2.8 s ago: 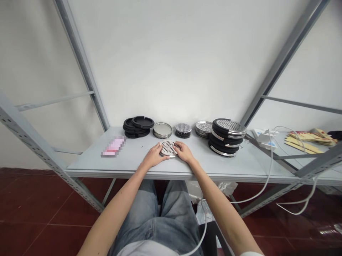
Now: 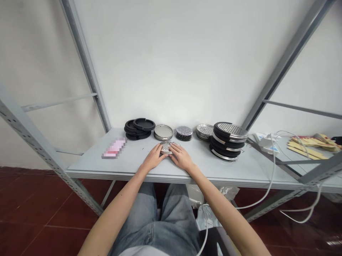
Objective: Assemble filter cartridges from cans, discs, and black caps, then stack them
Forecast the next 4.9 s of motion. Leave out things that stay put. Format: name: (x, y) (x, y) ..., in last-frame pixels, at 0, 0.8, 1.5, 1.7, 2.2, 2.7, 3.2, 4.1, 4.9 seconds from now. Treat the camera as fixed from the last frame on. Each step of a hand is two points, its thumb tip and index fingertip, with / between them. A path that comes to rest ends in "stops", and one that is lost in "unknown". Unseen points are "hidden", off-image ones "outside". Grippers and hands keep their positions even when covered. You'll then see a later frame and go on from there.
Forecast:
round silver can with perforated lid: (168, 148) (175, 148) (175, 147) (176, 147) (176, 147) (176, 147) (176, 147) (182, 148) (184, 147)
black plastic cap: (139, 125) (139, 125) (139, 125) (139, 125) (138, 125) (137, 125) (134, 120) (161, 151) (164, 148)
left hand: (166, 155)/(164, 145) (166, 154)/(165, 147) (141, 130)/(140, 123) (139, 127)/(140, 121) (142, 129)/(142, 128) (140, 127)/(141, 127) (140, 127)/(139, 126) (160, 161)/(163, 159) (162, 151)/(163, 150)
right hand: (170, 155)/(167, 148) (177, 156)/(175, 151) (176, 155)/(176, 153) (177, 154)/(176, 153) (179, 154)/(177, 153) (179, 153)/(177, 153) (180, 153)/(177, 153) (184, 149)/(183, 151) (179, 152)/(182, 153)

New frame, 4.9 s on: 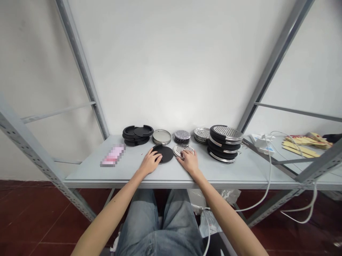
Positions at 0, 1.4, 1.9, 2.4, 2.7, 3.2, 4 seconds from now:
round silver can with perforated lid: (183, 151) (175, 152) (177, 152) (173, 152) stops
black plastic cap: (162, 154) (165, 155) (167, 155) (168, 154) (168, 154) (167, 154) (171, 154)
left hand: (161, 157)/(162, 155) (164, 167)/(163, 153) (163, 163)/(161, 153) stops
right hand: (178, 157)/(181, 157) (172, 162)/(169, 160) (190, 150)/(190, 148) (185, 151)/(184, 150) stops

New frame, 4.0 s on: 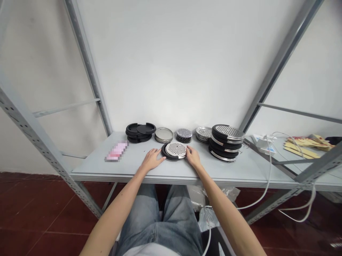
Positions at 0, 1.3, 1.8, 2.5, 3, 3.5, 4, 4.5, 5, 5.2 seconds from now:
round silver can with perforated lid: (176, 149) (174, 152) (173, 152) (173, 152) (171, 150) stops
right hand: (186, 148)/(185, 146) (184, 149)/(183, 149) (182, 150)/(181, 150) (183, 149)/(181, 149) (181, 151)/(181, 148) (175, 157)/(180, 147) (174, 157)/(179, 147) (174, 159)/(177, 148) (175, 157)/(178, 148) (177, 153)/(179, 148)

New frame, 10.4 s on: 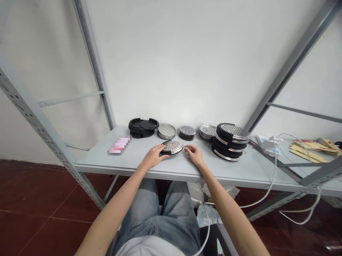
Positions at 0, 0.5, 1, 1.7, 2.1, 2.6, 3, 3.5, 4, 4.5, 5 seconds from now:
round silver can with perforated lid: (173, 147) (174, 147) (174, 150) (172, 149) (173, 148) (170, 148) (171, 148) (170, 148) (171, 148) (172, 147) (182, 147)
black plastic cap: (171, 148) (172, 148) (172, 150) (170, 149) (171, 149) (169, 150) (170, 149) (170, 149) (170, 150) (171, 149) (182, 148)
left hand: (169, 156)/(167, 146) (169, 158)/(167, 146) (169, 160)/(168, 147) (168, 156)/(167, 146) (168, 155)/(166, 146) (169, 159)/(166, 147) (167, 157)/(167, 147) (166, 156)/(167, 148) (167, 156)/(166, 149) (162, 148)/(163, 144) (160, 148)/(162, 150)
right hand: (185, 148)/(184, 147) (185, 148)/(185, 146) (186, 147)/(186, 145) (182, 150)/(180, 146) (179, 153)/(180, 144) (175, 159)/(176, 148) (176, 157)/(177, 149) (176, 158)/(176, 147) (172, 159)/(171, 148) (175, 156)/(172, 150) (187, 155)/(184, 148)

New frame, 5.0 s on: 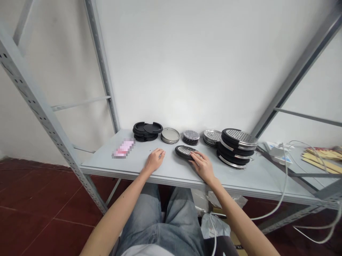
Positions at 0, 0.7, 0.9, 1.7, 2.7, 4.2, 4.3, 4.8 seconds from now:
round silver can with perforated lid: (186, 151) (201, 147) (200, 149) (205, 150) (205, 151) (205, 151) (202, 152) (190, 168)
black plastic cap: (186, 153) (200, 149) (199, 151) (204, 151) (204, 152) (204, 152) (201, 154) (188, 170)
right hand: (191, 160)/(188, 153) (201, 157)/(200, 149) (200, 156)/(199, 150) (205, 159)/(203, 153) (198, 157)/(201, 153) (196, 157)/(202, 152) (194, 159)/(199, 153) (193, 184)/(190, 172)

